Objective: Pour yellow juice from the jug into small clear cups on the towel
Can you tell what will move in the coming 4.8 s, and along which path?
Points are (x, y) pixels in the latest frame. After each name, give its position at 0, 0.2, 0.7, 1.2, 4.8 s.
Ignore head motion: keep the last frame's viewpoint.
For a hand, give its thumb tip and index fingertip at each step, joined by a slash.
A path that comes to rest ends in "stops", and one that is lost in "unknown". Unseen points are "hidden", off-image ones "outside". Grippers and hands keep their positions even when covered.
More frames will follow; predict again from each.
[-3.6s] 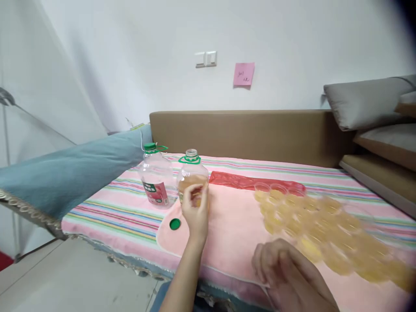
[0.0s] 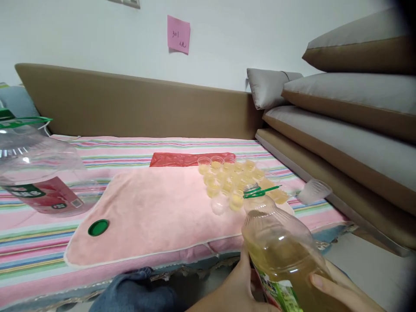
clear jug of yellow juice: (286, 260) (282, 260) (275, 257) (274, 255) (265, 249)
left hand: outside/(273, 241) (275, 288)/(268, 234) (267, 280)/(265, 235) (263, 281)/(259, 241) (259, 269)/(266, 242)
right hand: (305, 270)/(288, 245) (301, 269)/(282, 244) (298, 267)/(281, 241) (293, 260)/(278, 239) unknown

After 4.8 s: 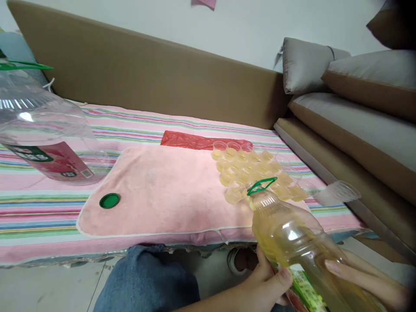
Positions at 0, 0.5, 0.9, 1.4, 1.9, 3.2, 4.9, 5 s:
clear jug of yellow juice: (296, 250) (296, 248) (296, 246) (299, 238) (255, 188) (128, 146) (130, 135) (130, 135)
left hand: (291, 271)/(287, 238) (293, 271)/(292, 239) (290, 268)/(282, 232) (289, 259)/(271, 212) (212, 200)/(225, 156) (123, 160)/(115, 130) unknown

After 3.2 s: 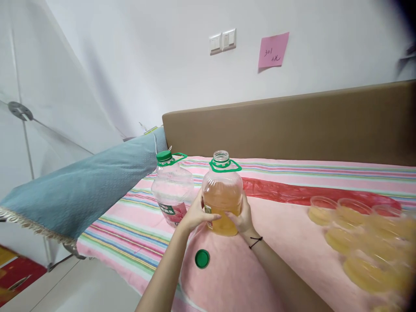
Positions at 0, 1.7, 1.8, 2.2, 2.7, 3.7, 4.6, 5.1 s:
clear jug of yellow juice: (222, 198) (222, 188) stops

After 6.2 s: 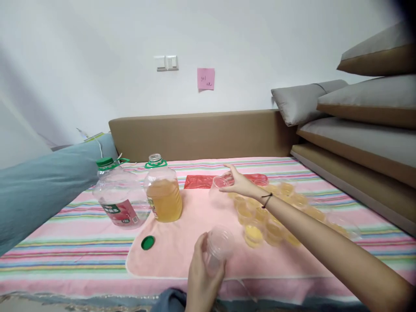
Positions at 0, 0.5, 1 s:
stack of clear plastic cups: (219, 249) (221, 255) (224, 261)
small clear plastic cup: (221, 190) (196, 188) (187, 188)
right hand: (220, 190)/(222, 165) (194, 192)/(197, 173) (201, 187)/(203, 168)

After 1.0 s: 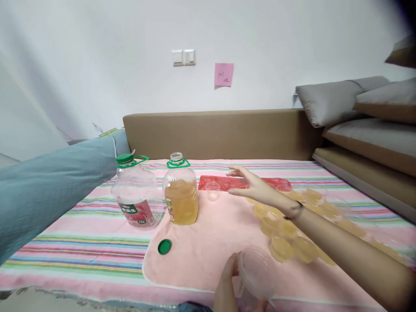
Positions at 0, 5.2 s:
stack of clear plastic cups: (256, 277) outside
left hand: (254, 296)/(235, 256) (227, 249)/(215, 230)
right hand: (230, 191)/(229, 168) outside/(316, 299)

